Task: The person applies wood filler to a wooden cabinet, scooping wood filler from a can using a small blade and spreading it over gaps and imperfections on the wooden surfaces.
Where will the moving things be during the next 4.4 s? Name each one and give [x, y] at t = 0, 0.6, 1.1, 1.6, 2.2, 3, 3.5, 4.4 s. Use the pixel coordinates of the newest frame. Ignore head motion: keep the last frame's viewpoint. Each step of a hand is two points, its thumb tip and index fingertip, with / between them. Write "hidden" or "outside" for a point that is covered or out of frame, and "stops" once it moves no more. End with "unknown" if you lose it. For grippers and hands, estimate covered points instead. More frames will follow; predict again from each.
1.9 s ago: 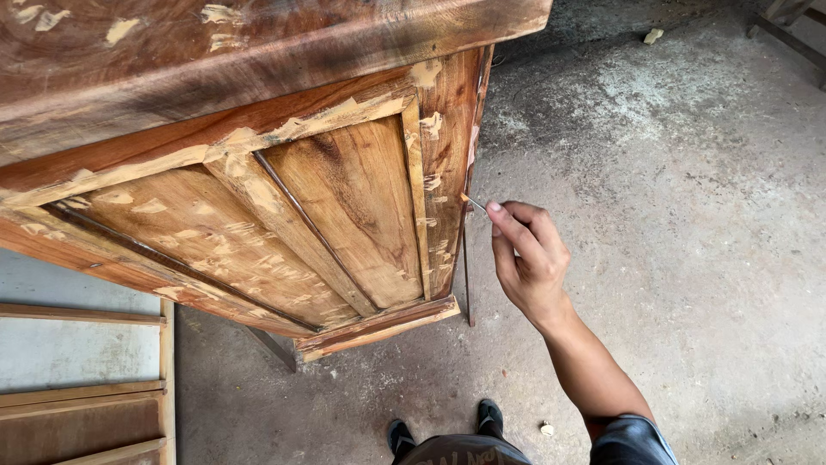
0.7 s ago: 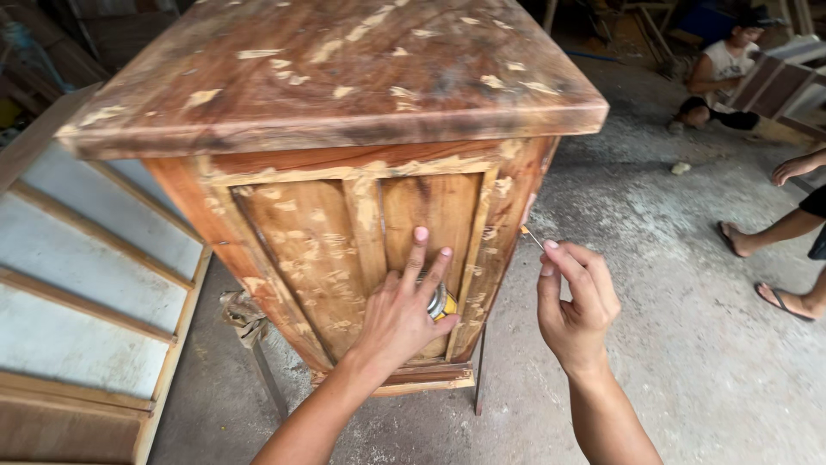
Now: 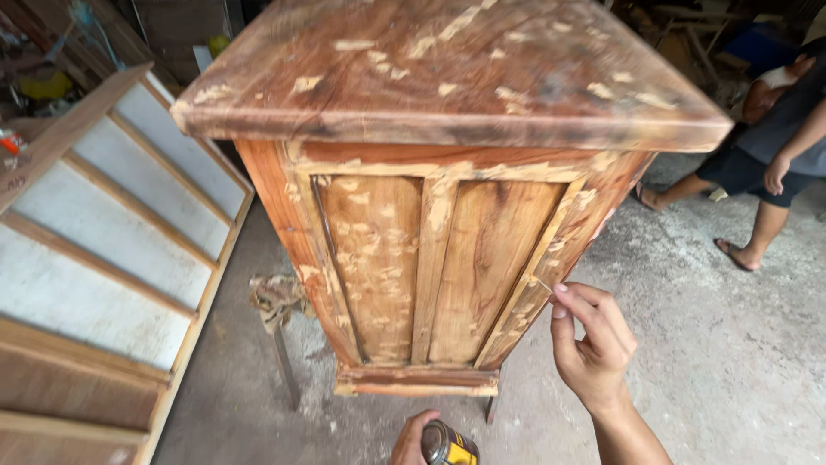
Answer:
small metal blade with dark handle: [552, 292] [520, 342] [554, 387] outside outside outside outside outside
yellow and brown wood filler can: [449, 447] [433, 435] [450, 460] outside outside outside outside outside
round metal can lid: [434, 443] [417, 426] [433, 451] outside outside outside outside outside
left hand: [457, 455]/[433, 408] [446, 445]/[418, 397] outside/[431, 424] outside/[557, 459] outside outside outside outside
right hand: [560, 303]/[562, 290] [518, 341]/[513, 324] [555, 392]/[548, 377] outside outside outside/[631, 456] outside outside

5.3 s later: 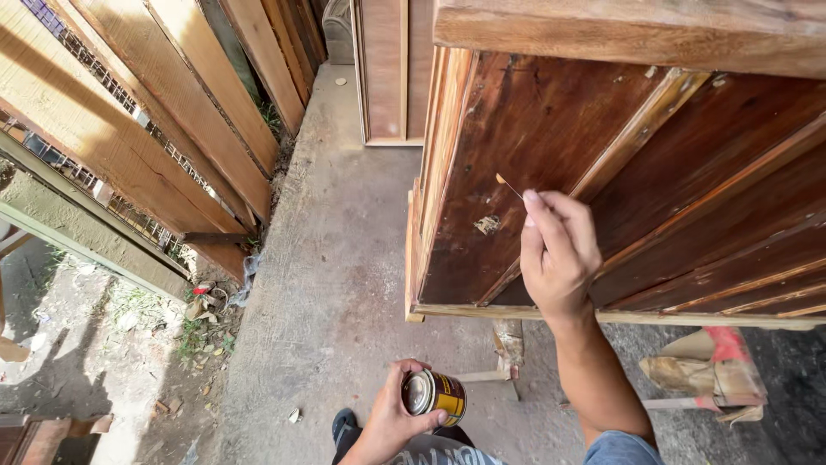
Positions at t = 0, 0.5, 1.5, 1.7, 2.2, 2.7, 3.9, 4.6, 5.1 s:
small metal blade with dark handle: [521, 198] [513, 174] [558, 184] [558, 181] [565, 175] [556, 181] [567, 164] [573, 134] [466, 355]
yellow and brown wood filler can: [435, 397] [434, 410] [445, 403] [445, 402] [445, 400] [444, 399] [439, 386] [440, 387] [421, 372]
round metal can lid: [417, 393] [417, 406] [428, 399] [428, 399] [429, 397] [429, 395] [423, 382] [425, 384] [397, 371]
left hand: [445, 413]/[423, 371] [445, 427]/[423, 383] [457, 423]/[433, 376] [457, 421]/[436, 376] [458, 420]/[435, 375] [456, 418]/[433, 372] [454, 403]/[425, 360] [453, 403]/[425, 361] [428, 384]/[394, 348]
right hand: [534, 212]/[532, 192] [525, 190]/[515, 167] [554, 190]/[538, 167] [556, 188]/[540, 166] [552, 180]/[541, 158] [553, 189]/[537, 164] [555, 163]/[536, 149] [562, 136]/[543, 113] [455, 382]/[446, 337]

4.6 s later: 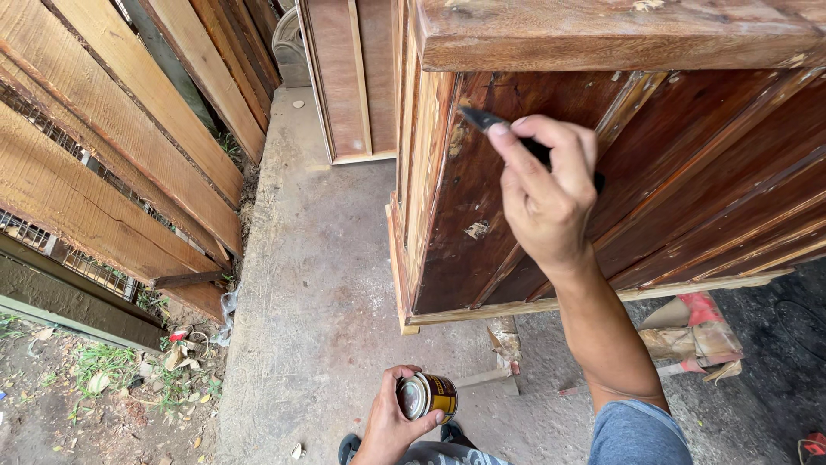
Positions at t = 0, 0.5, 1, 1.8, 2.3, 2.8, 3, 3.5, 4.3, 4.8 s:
small metal blade with dark handle: [521, 141] [449, 362] [467, 371] [482, 339] [481, 348] [490, 344] [502, 336] [508, 310] [475, 251] [468, 231]
yellow and brown wood filler can: [427, 398] [407, 385] [432, 364] [394, 382] [384, 371] [390, 355] [408, 349] [429, 369] [442, 348] [447, 355]
round metal can lid: [412, 397] [382, 388] [383, 356] hidden hidden hidden hidden hidden hidden hidden
left hand: [441, 412]/[410, 374] [415, 396]/[378, 365] [369, 338]/[388, 336] [373, 368]/[411, 367] [377, 357]/[404, 349] [381, 341]/[407, 337] [385, 333]/[421, 343] [403, 350]/[436, 364] [414, 333]/[442, 337] [419, 339]/[447, 343]
right hand: [513, 143]/[492, 124] [441, 391]/[428, 346] [443, 395]/[442, 345] [482, 345]/[472, 328] [487, 358]/[482, 339] [494, 354]/[492, 342] [504, 344]/[503, 332] [512, 316]/[511, 308] [478, 255]/[472, 245] [471, 240]/[461, 227]

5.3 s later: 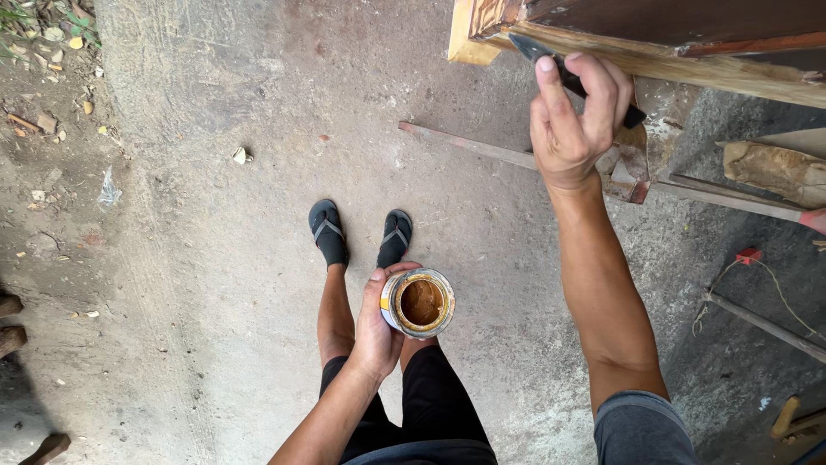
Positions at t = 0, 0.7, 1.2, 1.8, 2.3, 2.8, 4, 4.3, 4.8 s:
small metal blade with dark handle: [565, 75] [572, 74] [557, 78] [536, 66] [548, 64] [495, 30] [541, 79] [564, 111] [547, 59]
right hand: [561, 81]/[541, 60] [555, 79]/[543, 54] [535, 79]/[523, 57] [534, 68]/[509, 50] [532, 72]/[519, 48] [506, 84]/[502, 42] [570, 108]/[566, 67] [566, 129]/[562, 101] [562, 69]/[542, 59]

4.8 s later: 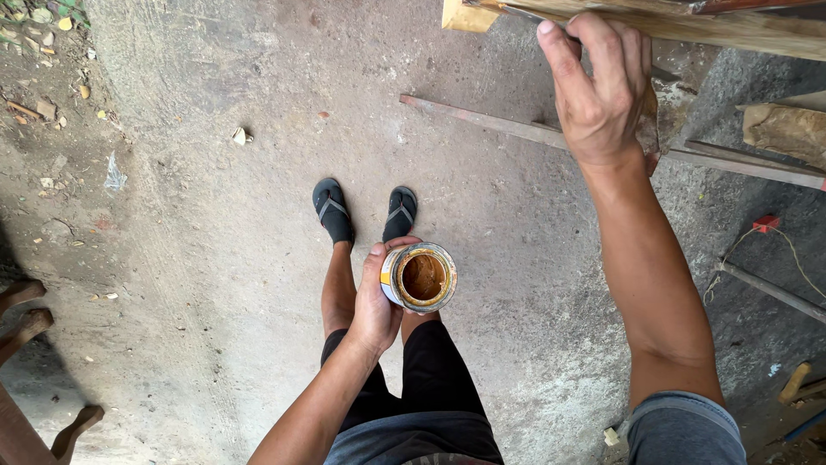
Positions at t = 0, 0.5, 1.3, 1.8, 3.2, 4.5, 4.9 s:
small metal blade with dark handle: [549, 25] [567, 52] [577, 22] [569, 26] [580, 25] [576, 15] [601, 25]
right hand: [564, 36]/[542, 24] [571, 68]/[540, 48] [574, 21]/[544, 15] [581, 27]/[532, 14] [591, 22]/[551, 17] [593, 17]/[539, 11] [604, 34]/[562, 14]

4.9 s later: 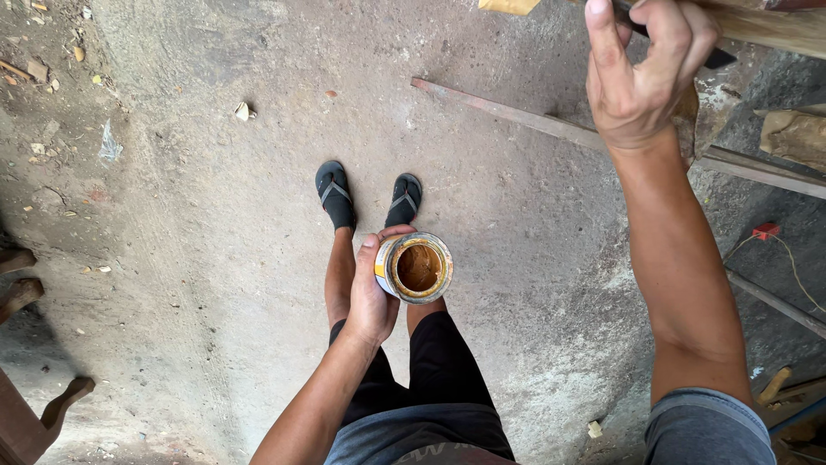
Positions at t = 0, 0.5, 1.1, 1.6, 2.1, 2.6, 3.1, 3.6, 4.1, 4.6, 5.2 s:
small metal blade with dark handle: [629, 18] [617, 24] [555, 5] [527, 62] [593, 42] [580, 78] [626, 47] [624, 23] [621, 26] [616, 29] [626, 23]
right hand: [630, 28]/[588, 4] [609, 30]/[579, 0] [555, 63]/[558, 10] [530, 101]/[532, 58] [613, 89]/[611, 41] [596, 103]/[610, 49] [621, 59]/[595, 31] [626, 25]/[591, 10] [631, 30]/[596, 15] [609, 26]/[585, 13] [625, 27]/[589, 9]

